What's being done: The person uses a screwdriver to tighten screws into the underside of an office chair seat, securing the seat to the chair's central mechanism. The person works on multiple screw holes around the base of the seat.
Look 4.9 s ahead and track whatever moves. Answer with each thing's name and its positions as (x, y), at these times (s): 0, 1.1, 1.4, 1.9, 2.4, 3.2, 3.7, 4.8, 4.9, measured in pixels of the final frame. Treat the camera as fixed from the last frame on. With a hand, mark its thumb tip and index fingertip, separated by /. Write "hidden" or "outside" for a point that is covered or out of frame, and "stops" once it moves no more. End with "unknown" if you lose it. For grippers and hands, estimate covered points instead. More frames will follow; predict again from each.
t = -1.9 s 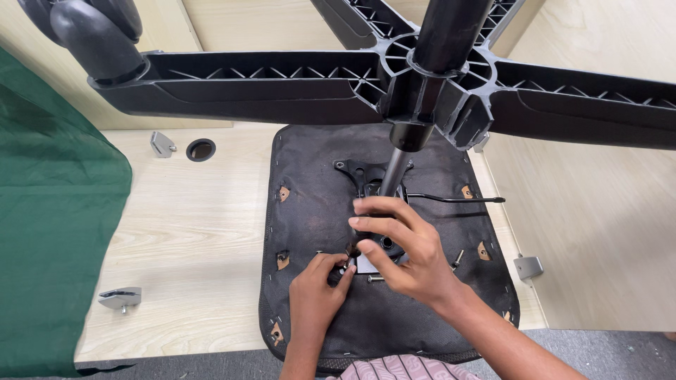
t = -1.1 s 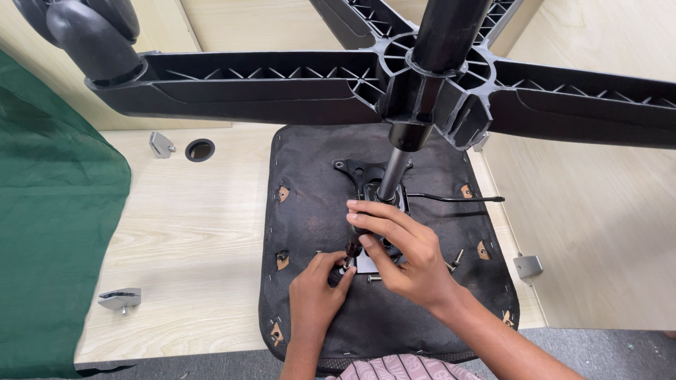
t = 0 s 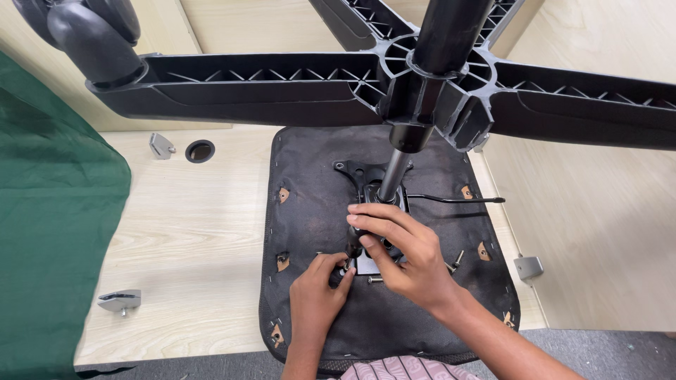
right hand: (362, 240)/(353, 223) (357, 239)/(354, 218) (367, 238)/(355, 223) (358, 243)/(358, 224) (378, 238)/(367, 221) (371, 237)/(361, 222) (360, 241)/(362, 221) stops

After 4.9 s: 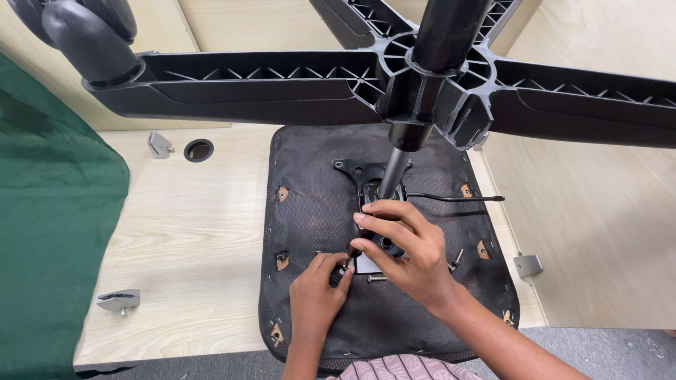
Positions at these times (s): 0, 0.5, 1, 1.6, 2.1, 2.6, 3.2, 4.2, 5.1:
right hand: (356, 243)/(359, 217) (366, 234)/(358, 214) (354, 245)/(359, 214) (357, 248)/(361, 225) (355, 242)/(362, 219) (370, 243)/(361, 224) (348, 253)/(348, 226) (365, 248)/(350, 226) (347, 246)/(344, 224)

